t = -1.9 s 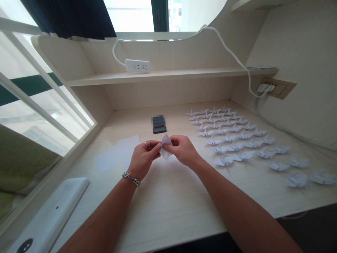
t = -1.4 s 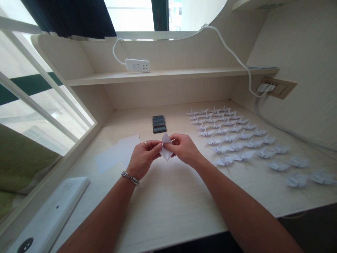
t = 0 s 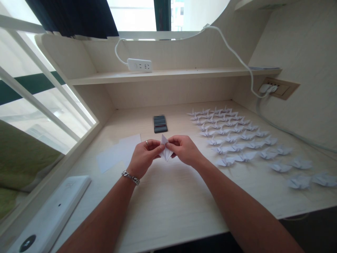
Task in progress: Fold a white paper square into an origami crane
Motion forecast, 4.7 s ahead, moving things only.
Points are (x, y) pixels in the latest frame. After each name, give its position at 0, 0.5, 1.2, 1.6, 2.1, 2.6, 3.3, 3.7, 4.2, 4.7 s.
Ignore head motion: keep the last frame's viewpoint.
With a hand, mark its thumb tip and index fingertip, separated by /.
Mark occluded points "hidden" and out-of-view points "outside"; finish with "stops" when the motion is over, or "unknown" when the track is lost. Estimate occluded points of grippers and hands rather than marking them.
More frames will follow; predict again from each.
folded white origami paper: (165, 148) (167, 146) (165, 149) (167, 156) (167, 158) (166, 157) (166, 157) (166, 157) (167, 154) (165, 147)
left hand: (166, 146)/(163, 146) (168, 152)/(166, 144) (166, 146)/(165, 146) (169, 153)/(167, 156) (169, 155)/(166, 157) (168, 153)/(165, 154) (168, 151)/(166, 155) (168, 152)/(166, 156) (168, 150)/(166, 151) (168, 148)/(164, 142)
right hand: (165, 144)/(163, 146) (166, 144)/(164, 144) (165, 145)/(163, 145) (167, 149)/(164, 143) (167, 145)/(167, 141) (167, 144)/(167, 137) (165, 146)/(166, 141) (166, 142)/(168, 140) (165, 144)/(166, 140) (164, 145)/(166, 144)

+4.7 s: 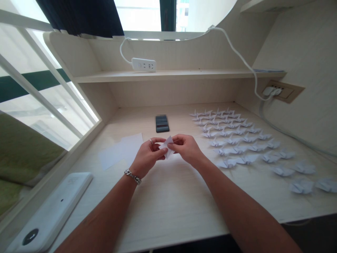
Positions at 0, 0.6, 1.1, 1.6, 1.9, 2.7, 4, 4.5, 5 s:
left hand: (171, 148)/(167, 142) (171, 153)/(169, 143) (172, 148)/(168, 145) (171, 156)/(168, 144) (171, 154)/(169, 144) (168, 147)/(166, 141) stops
right hand: (167, 145)/(168, 143) (168, 143)/(170, 141) (167, 145)/(168, 143) (167, 144)/(170, 142) (167, 143)/(170, 142) (168, 147)/(169, 141) (166, 153)/(164, 141) (165, 152)/(166, 139) (164, 150)/(165, 138)

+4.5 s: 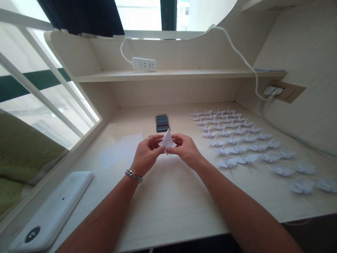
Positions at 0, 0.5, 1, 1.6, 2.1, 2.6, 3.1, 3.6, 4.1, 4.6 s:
folded white origami paper: (167, 141) (167, 141) (167, 141) (168, 146) (166, 150) (167, 149) (167, 150) (167, 148) stops
left hand: (168, 147)/(164, 138) (168, 146)/(163, 138) (169, 150)/(165, 140) (169, 147)/(168, 140) (165, 146)/(164, 144) (166, 145)/(164, 143) (166, 146)/(165, 145) (167, 145)/(162, 138) (167, 143)/(164, 144) (166, 145)/(162, 141)
right hand: (165, 151)/(166, 138) (164, 150)/(165, 138) (166, 148)/(167, 139) (166, 143)/(169, 142) (166, 148)/(166, 143) (169, 136)/(166, 144) (168, 139)/(166, 144) (166, 145)/(170, 139) (165, 149)/(166, 146) (164, 146)/(165, 150)

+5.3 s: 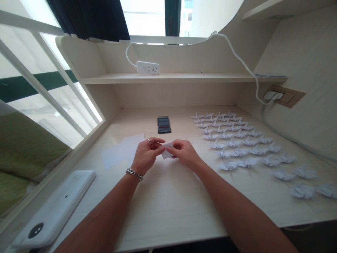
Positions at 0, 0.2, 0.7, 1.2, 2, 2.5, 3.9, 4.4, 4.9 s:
folded white origami paper: (167, 150) (168, 151) (166, 149) (166, 147) (170, 141) (167, 143) (167, 146) (166, 140) (166, 147)
left hand: (168, 147)/(164, 143) (167, 148)/(164, 143) (165, 144)/(160, 141) (163, 142)/(161, 139) (167, 142)/(164, 139) (167, 141)/(164, 139) (168, 143)/(166, 142) (165, 144)/(162, 135) (170, 150)/(169, 140)
right hand: (166, 148)/(167, 150) (166, 149)/(169, 152) (166, 146)/(169, 149) (164, 154)/(165, 149) (171, 139)/(171, 141) (167, 144)/(166, 142) (168, 143)/(166, 146) (174, 136)/(171, 133) (170, 142)/(171, 143)

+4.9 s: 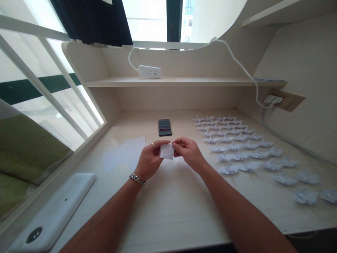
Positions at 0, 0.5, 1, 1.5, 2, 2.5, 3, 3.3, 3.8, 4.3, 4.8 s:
left hand: (171, 153)/(170, 143) (167, 150)/(168, 146) (168, 146)/(170, 142) (163, 150)/(162, 142) (169, 150)/(170, 144) (166, 152)/(168, 143) (167, 149)/(168, 140) (169, 145)/(168, 141) (170, 146)/(170, 143) (170, 149)/(170, 143) (167, 152)/(171, 142)
right hand: (171, 145)/(173, 146) (170, 148)/(170, 147) (171, 146)/(172, 147) (164, 154)/(165, 144) (174, 145)/(170, 142) (166, 152)/(165, 145) (170, 144)/(168, 143) (169, 144)/(168, 144) (170, 146)/(168, 145) (169, 151)/(169, 148) (167, 152)/(167, 148)

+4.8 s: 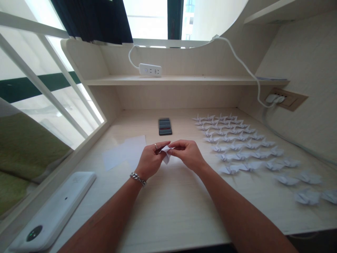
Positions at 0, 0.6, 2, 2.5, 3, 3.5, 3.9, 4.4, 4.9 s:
folded white origami paper: (166, 153) (166, 149) (163, 147) (163, 147) (163, 147) (163, 147) (160, 146) (162, 147) (167, 151)
left hand: (167, 151)/(171, 142) (173, 152)/(171, 142) (168, 144)/(164, 139) (167, 142)/(164, 138) (168, 142)/(165, 140) (167, 142)/(164, 139) (164, 139)/(161, 137) (167, 142)/(164, 141) (172, 147)/(172, 151)
right hand: (167, 152)/(168, 147) (170, 146)/(169, 145) (163, 152)/(166, 156) (163, 150)/(165, 157) (163, 147)/(164, 158) (163, 148)/(165, 158) (159, 163)/(162, 160) (164, 155)/(166, 155) (170, 148)/(170, 149)

